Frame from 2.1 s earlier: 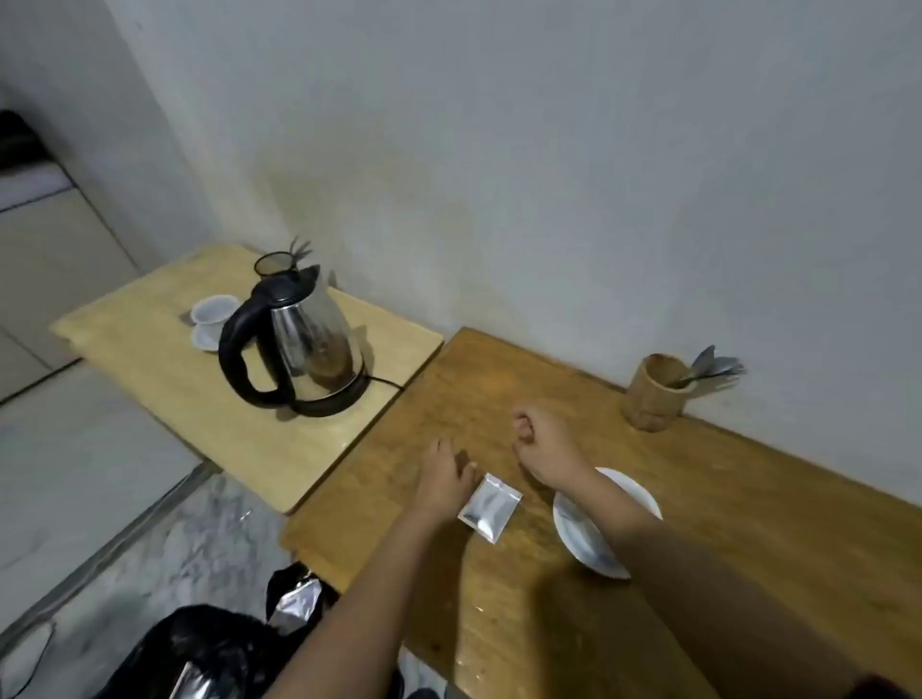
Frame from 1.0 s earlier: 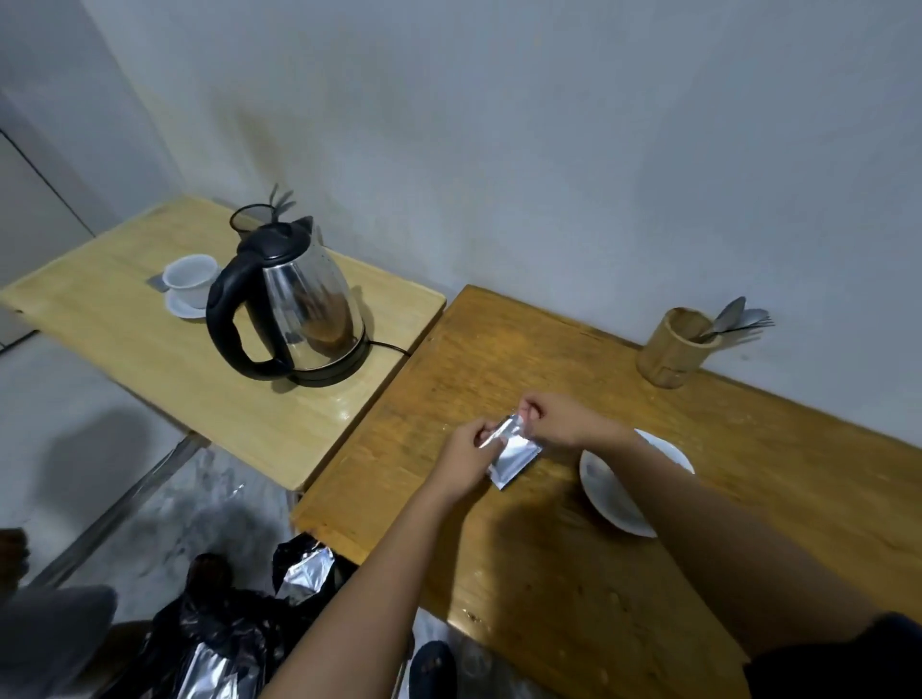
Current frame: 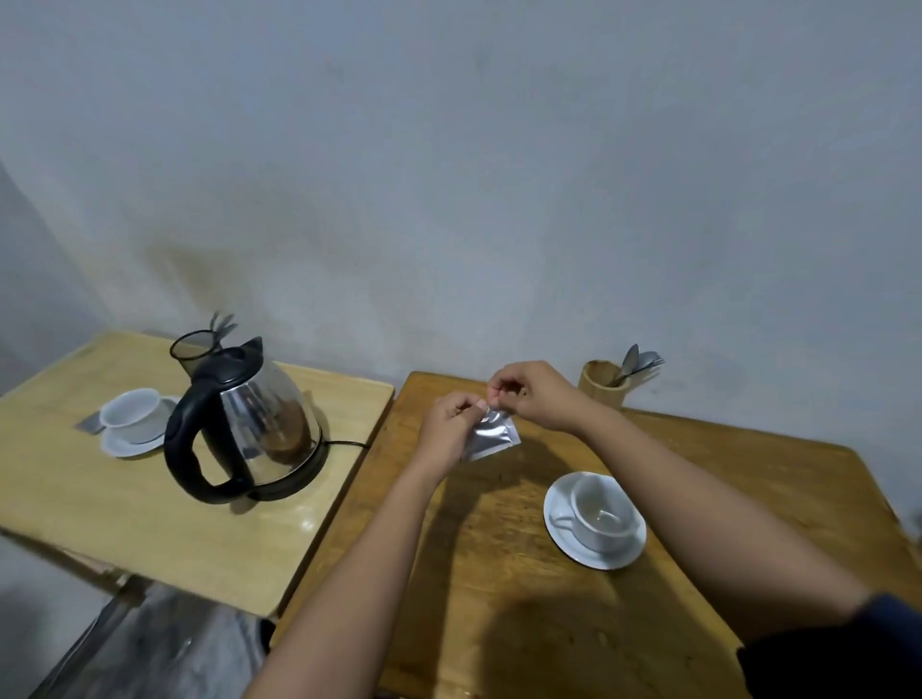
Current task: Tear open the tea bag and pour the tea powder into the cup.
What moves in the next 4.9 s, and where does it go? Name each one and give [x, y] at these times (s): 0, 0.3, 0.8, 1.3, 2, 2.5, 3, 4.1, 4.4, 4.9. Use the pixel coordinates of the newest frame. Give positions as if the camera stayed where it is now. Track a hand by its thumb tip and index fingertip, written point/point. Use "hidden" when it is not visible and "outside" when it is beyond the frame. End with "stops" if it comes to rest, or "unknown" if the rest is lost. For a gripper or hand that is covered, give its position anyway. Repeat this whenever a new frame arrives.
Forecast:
silver foil tea sachet: [491, 434] [471, 430] [414, 407] [392, 402] [416, 449] [527, 428] [638, 459] [622, 485] [616, 487] [609, 488]
thin silver foil strip: hidden hidden [430, 402] [454, 480] [472, 567] [473, 576] stops
left hand: [484, 403]/[491, 409] [465, 400]/[473, 410] [403, 383]/[412, 393] [375, 376]/[385, 380] [398, 428]/[410, 431] [511, 404]/[518, 405] [617, 461]/[614, 425] [601, 486]/[602, 485] [593, 485]/[595, 486] [591, 486]/[589, 491]
right hand: [497, 403]/[490, 407] [474, 402]/[465, 406] [448, 415]/[443, 418] [466, 451]/[459, 461] [481, 549]/[470, 551] [516, 457]/[523, 455] [657, 466]/[652, 467] [633, 483]/[631, 480] [631, 481]/[629, 487] [629, 480]/[621, 478]

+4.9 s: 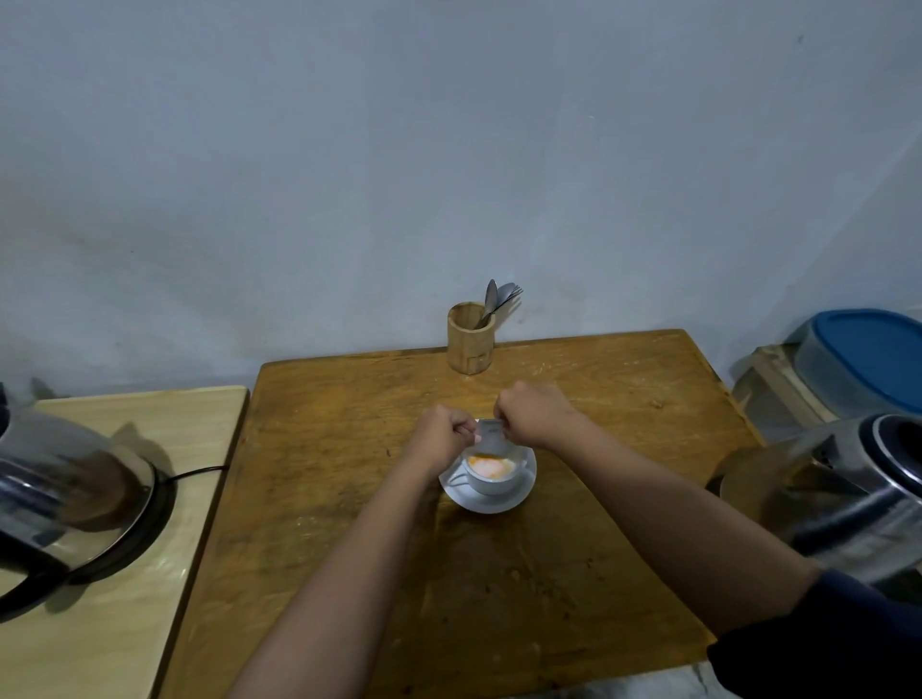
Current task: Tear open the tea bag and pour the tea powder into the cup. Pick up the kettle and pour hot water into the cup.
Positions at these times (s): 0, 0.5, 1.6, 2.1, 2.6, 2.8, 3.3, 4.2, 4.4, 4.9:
silver foil tea sachet: [491, 438] [491, 438] [488, 434] [391, 469] [376, 546] [374, 549] stops
steel electric kettle with black handle: [833, 499] [833, 499] [833, 499] [833, 499] [833, 499] [833, 499] [833, 499] [833, 499] [871, 518] [855, 519]
left hand: [476, 438]/[475, 444] [477, 437]/[476, 436] [467, 431]/[473, 439] [371, 472]/[374, 464] [350, 553]/[362, 545] [355, 559]/[357, 530] [362, 576]/[357, 540] [454, 464]/[454, 462] stops
right hand: [510, 422]/[503, 422] [504, 430]/[501, 423] [507, 423]/[515, 434] [404, 468]/[403, 446] [387, 543]/[389, 529] [387, 554]/[390, 529] [405, 568]/[391, 549] outside outside outside

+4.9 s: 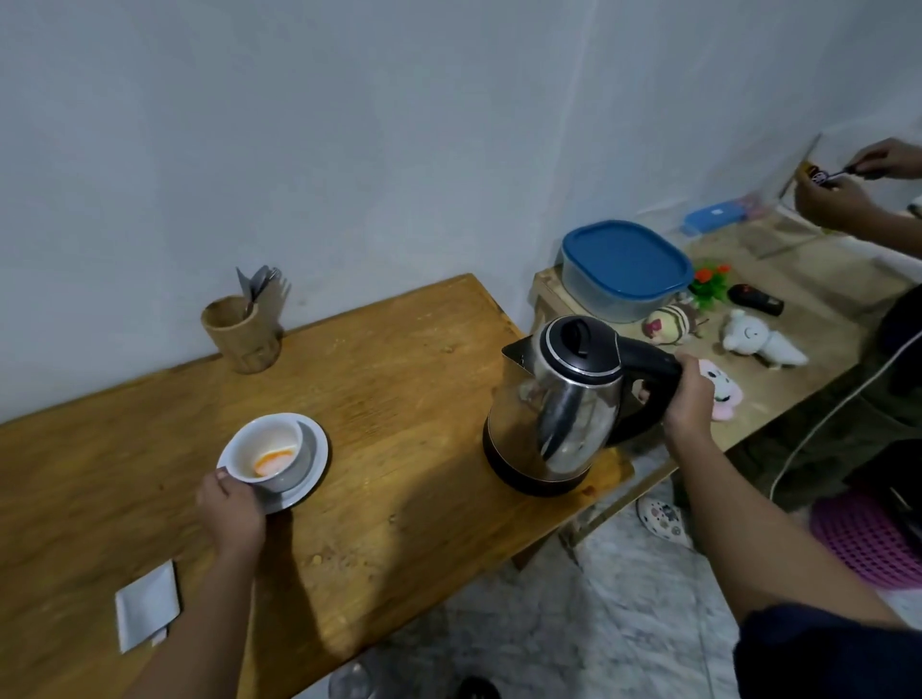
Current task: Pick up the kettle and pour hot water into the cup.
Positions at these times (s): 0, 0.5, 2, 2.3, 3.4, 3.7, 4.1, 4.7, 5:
steel electric kettle with black handle: [559, 405] [547, 398] [406, 390] [407, 385] [410, 379] stops
right hand: [669, 360]/[656, 360] [661, 341]/[648, 363] [331, 296]/[344, 329] [323, 297]/[337, 331] [308, 295]/[330, 333] [301, 294]/[322, 331] [298, 294]/[319, 332] [295, 299]/[318, 335] [288, 301]/[315, 337]

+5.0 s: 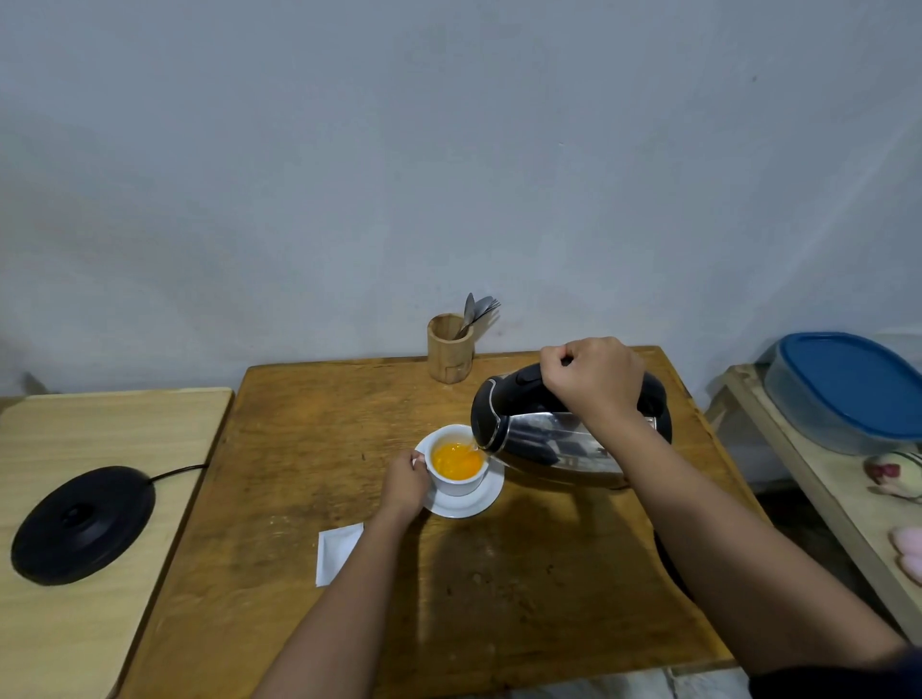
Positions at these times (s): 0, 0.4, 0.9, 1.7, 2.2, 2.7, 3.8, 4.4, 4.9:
steel electric kettle with black handle: [568, 425] [568, 425] [570, 426] [568, 426] [567, 425] [569, 423] [697, 466] [756, 512] [764, 525]
right hand: [557, 347]/[569, 384] [556, 345]/[570, 383] [558, 348]/[573, 385] [554, 348]/[569, 386] [552, 347]/[568, 384] [556, 343]/[573, 381] [869, 462]/[838, 470] outside outside

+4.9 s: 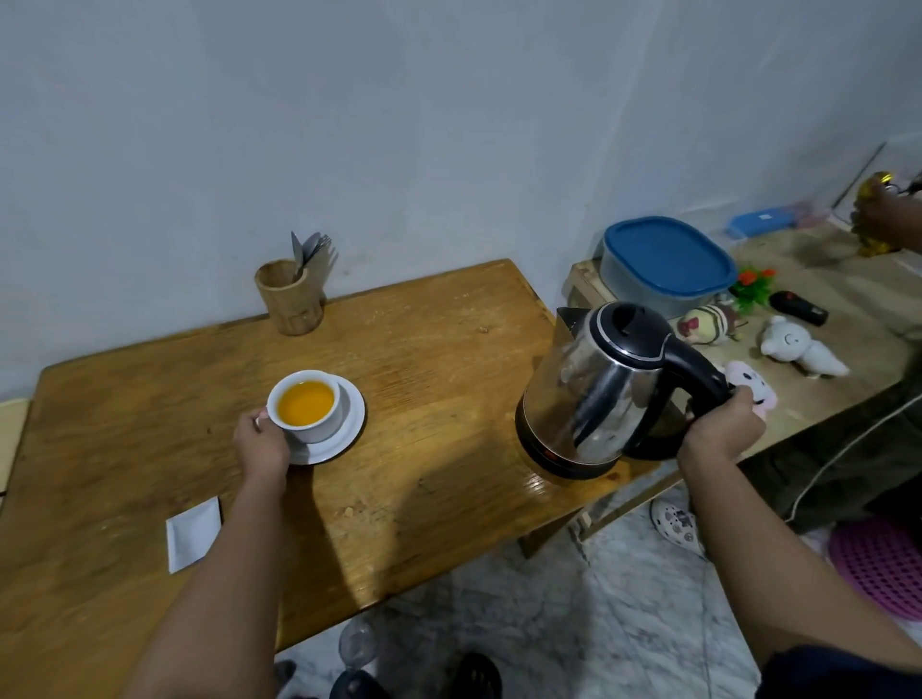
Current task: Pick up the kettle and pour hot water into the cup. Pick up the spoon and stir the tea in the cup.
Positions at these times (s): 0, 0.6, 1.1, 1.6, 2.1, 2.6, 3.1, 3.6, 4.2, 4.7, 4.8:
steel electric kettle with black handle: [598, 392] [595, 391] [618, 384] stops
metal spoon: [300, 258] [300, 258] [300, 258] [297, 257] [309, 259] [298, 246] [267, 275] [327, 387] [308, 379] [298, 392] [294, 394]
right hand: [732, 385]/[720, 383] [724, 353]/[704, 350] [456, 268]/[448, 270] [283, 270]/[281, 285] [295, 273]/[301, 275] [273, 252]/[277, 258] [263, 276]/[261, 284] [330, 365]/[331, 375] [290, 361]/[291, 364] [280, 374]/[280, 378] [278, 373]/[279, 376]

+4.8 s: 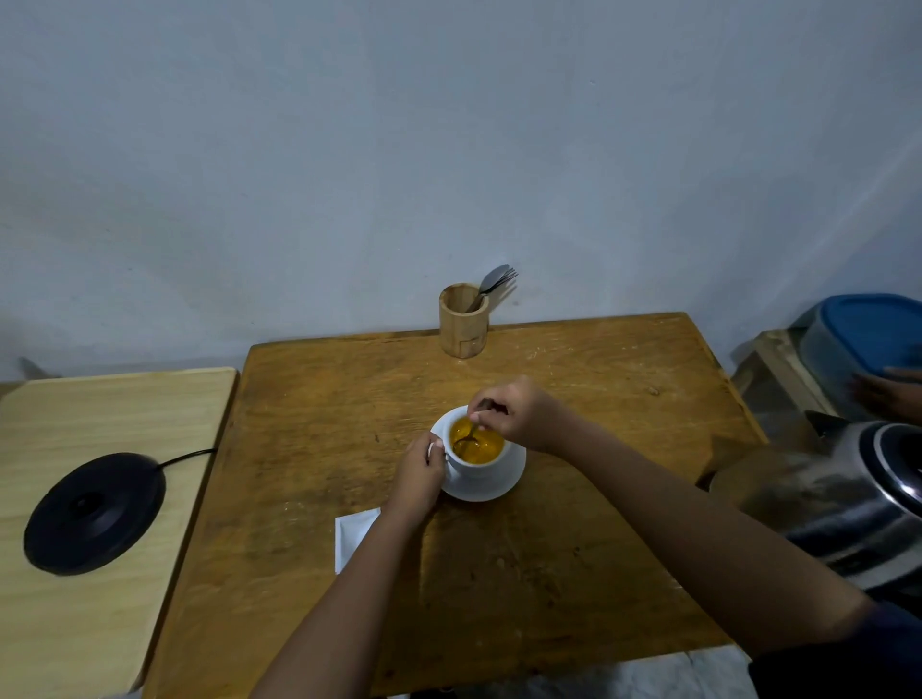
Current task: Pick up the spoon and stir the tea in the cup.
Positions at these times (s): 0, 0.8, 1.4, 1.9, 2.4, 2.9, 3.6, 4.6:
metal spoon: [473, 429] [470, 433] [482, 432] [480, 421] [469, 429] [483, 431] [481, 435] [492, 432]
right hand: [473, 412]/[469, 413] [471, 416]/[471, 416] [481, 409]/[482, 408] [478, 398]/[477, 402] [471, 409]/[472, 417] [484, 409]/[485, 411] [484, 414]/[488, 421] [493, 420]/[487, 419]

